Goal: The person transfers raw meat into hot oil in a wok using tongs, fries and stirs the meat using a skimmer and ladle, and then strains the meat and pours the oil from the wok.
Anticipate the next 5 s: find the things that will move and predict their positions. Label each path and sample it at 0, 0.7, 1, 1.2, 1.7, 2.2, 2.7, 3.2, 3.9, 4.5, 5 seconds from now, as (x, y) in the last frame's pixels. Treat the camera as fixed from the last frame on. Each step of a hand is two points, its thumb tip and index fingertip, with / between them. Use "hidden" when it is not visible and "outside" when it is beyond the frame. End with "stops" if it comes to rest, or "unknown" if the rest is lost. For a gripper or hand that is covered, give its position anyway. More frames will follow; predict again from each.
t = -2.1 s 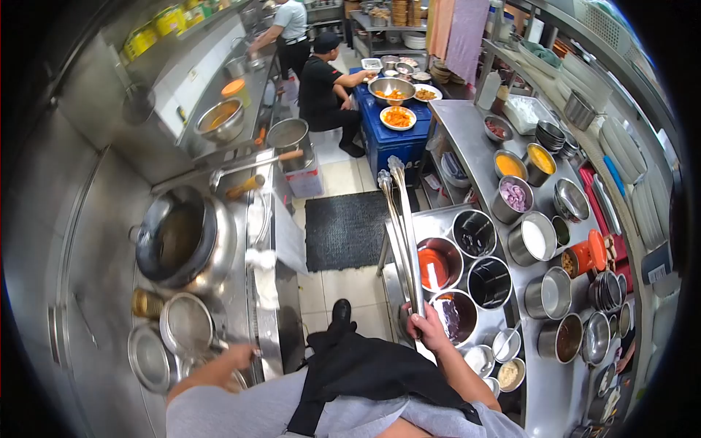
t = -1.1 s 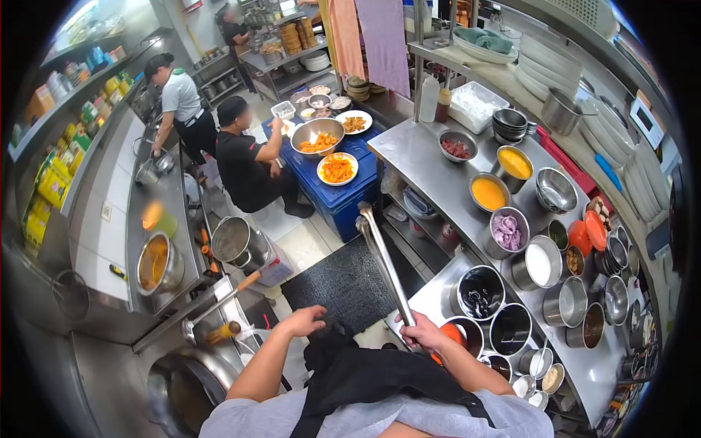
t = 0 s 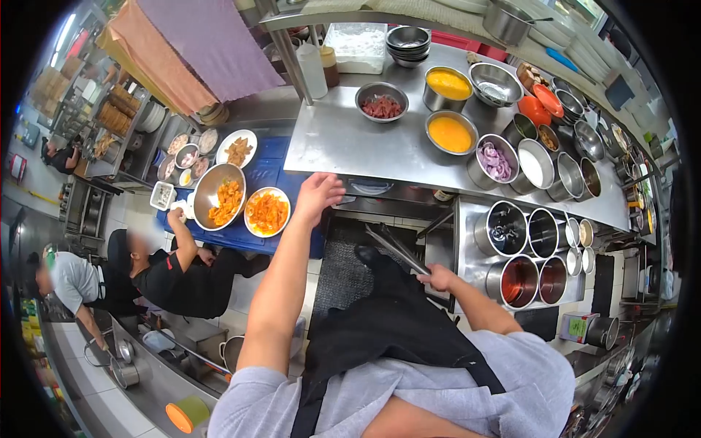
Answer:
long metal tongs: (401, 254) (394, 232) (342, 217) (275, 225) outside outside outside outside outside outside outside
small steel meat bowl: (381, 103) (353, 123) (253, 240) (229, 348) outside outside outside outside outside outside outside
left hand: (333, 177)/(334, 176) (335, 130)/(334, 129) (244, 266)/(240, 260) (247, 368)/(231, 367) outside outside outside outside outside outside outside
right hand: (419, 277)/(427, 273) (426, 245)/(424, 240) (374, 214)/(376, 217) (315, 210)/(315, 213) (248, 430)/outside outside outside outside outside outside outside

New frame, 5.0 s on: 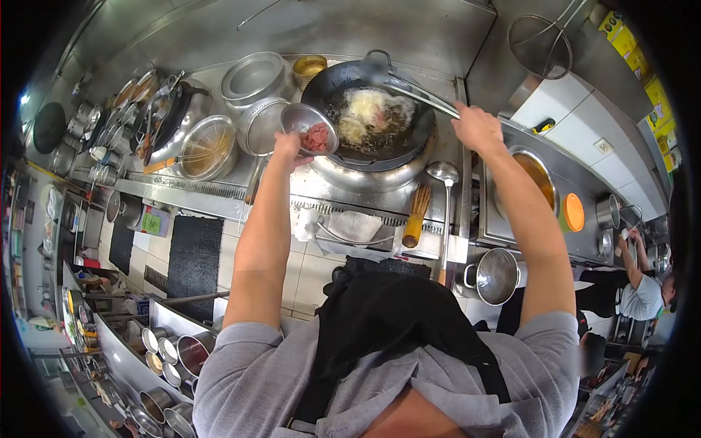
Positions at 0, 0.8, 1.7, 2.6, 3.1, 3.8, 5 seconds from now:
long metal tongs: (425, 97) (419, 132) (426, 144) (412, 168) (429, 230) (439, 220) (424, 223)
small steel meat bowl: (309, 129) (301, 111) (275, 196) outside outside hidden hidden
left hand: (299, 134)/(289, 133) (290, 116)/(286, 116) (263, 212)/(261, 209) outside outside (223, 336)/(234, 325) (167, 171)/(167, 156)
right hand: (459, 124)/(460, 110) (445, 163)/(449, 146) (446, 185)/(451, 170) (413, 199)/(414, 193) (423, 250)/(422, 250) (436, 251)/(446, 234) (412, 274)/(422, 259)

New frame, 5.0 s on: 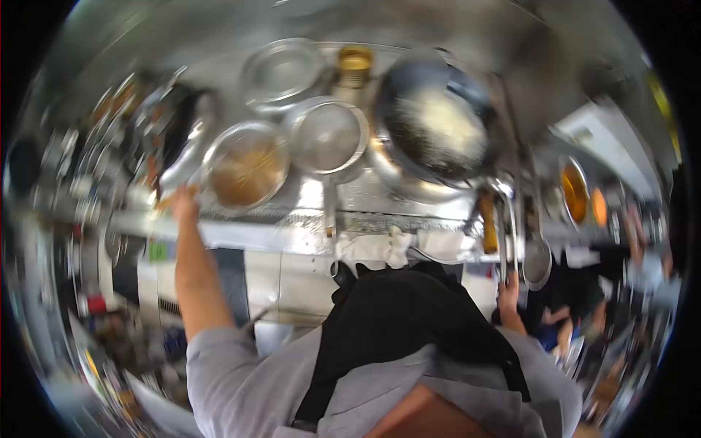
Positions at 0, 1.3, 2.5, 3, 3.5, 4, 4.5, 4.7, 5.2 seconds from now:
long metal tongs: (507, 235) (550, 261) (575, 261) hidden hidden hidden hidden hidden hidden
wire skimmer with wooden handle: (245, 165) (329, 127) (430, 141) (466, 102) (476, 107) (460, 121) (484, 122) (486, 119) (491, 111)
left hand: (190, 203)/(186, 183) (342, 220)/(346, 226) (429, 226)/(431, 231) (495, 251)/(495, 251) (408, 331)/(411, 329) (395, 339)/(400, 336) (394, 347)/(401, 341) (409, 341)/(414, 334) (511, 301)/(507, 296)
right hand: (501, 282)/(507, 268) (548, 269)/(549, 273) (574, 269)/(572, 269) (511, 251)/(497, 251) (511, 188)/(513, 167) (485, 201)/(487, 185) (501, 200)/(506, 187) (505, 197)/(509, 185) (514, 195)/(517, 178)

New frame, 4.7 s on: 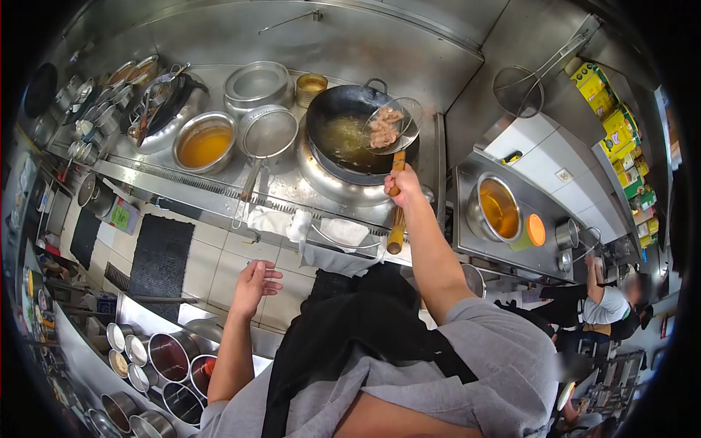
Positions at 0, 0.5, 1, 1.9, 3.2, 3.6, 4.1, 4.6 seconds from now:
wire skimmer with wooden handle: (393, 126) (408, 123) (406, 107) (385, 117) (390, 112) (390, 88) (404, 97) (392, 130)
left hand: (262, 261)/(273, 267) (362, 237)/(367, 244) (385, 268)/(387, 269) (297, 337)/(296, 339) (295, 340)/(297, 330) (289, 333)/(290, 322) (294, 333)/(295, 321) (297, 336)/(299, 325)
right hand: (388, 175)/(394, 166) (401, 177)/(407, 165) (423, 173)/(426, 146) (412, 171)/(409, 141) (423, 174)/(418, 143) (415, 168)/(414, 136) (427, 168)/(430, 139) (403, 179)/(408, 158)

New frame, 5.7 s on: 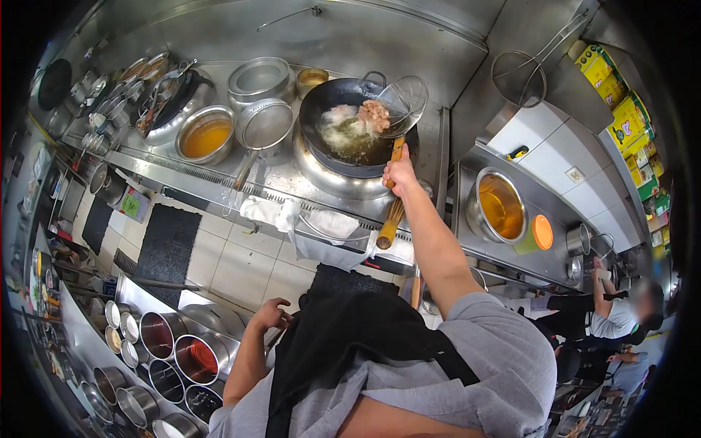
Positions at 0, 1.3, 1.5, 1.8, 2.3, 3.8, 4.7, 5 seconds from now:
wire skimmer with wooden handle: (399, 107) (412, 137) (438, 147) (423, 110) (415, 118) (376, 109) (356, 111) (353, 112)
long steel ladle with wooden grip: (423, 242) (423, 242) (423, 242) (423, 242) (423, 242) (405, 159) (382, 156) (397, 163)
left hand: (281, 316)/(290, 305) (308, 278)/(319, 271) (324, 269)/(335, 262) (348, 262)/(358, 256) (382, 198)/(385, 202) (367, 167)/(366, 161) (363, 169)/(361, 162) (358, 170)/(355, 162)
right hand: (387, 168)/(403, 146) (463, 220)/(458, 187) (485, 224)/(481, 190) (457, 198)/(461, 163) (388, 195)/(408, 176) (401, 208)/(413, 185) (385, 206)/(394, 178) (403, 232)/(412, 198)

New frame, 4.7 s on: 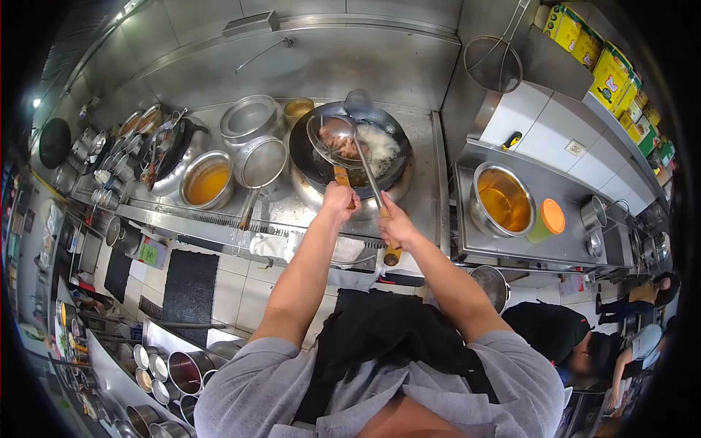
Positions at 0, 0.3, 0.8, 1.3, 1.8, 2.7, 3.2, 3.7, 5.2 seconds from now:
wire skimmer with wooden handle: (335, 137) (332, 139) (339, 141) (345, 134) (308, 99) (347, 126) (338, 130) (337, 145) (343, 142)
long steel ladle with wooden grip: (369, 175) (384, 180) (374, 178) (382, 179) (407, 170) (386, 153) (375, 173) (379, 183) (397, 157)
left hand: (352, 192)/(349, 186) (347, 194)/(344, 187) (359, 194)/(357, 188) (354, 193)/(347, 183) (302, 167)/(292, 144) (345, 182)/(343, 174) (349, 189)/(345, 181) (356, 191)/(352, 185) (363, 203)/(358, 195)
right hand: (380, 225)/(386, 194) (402, 247)/(404, 212) (387, 229)/(393, 197) (391, 231)/(394, 201) (406, 216)/(415, 188) (385, 197)/(398, 166) (396, 235)/(400, 200) (392, 235)/(397, 202) (394, 220)/(406, 185)

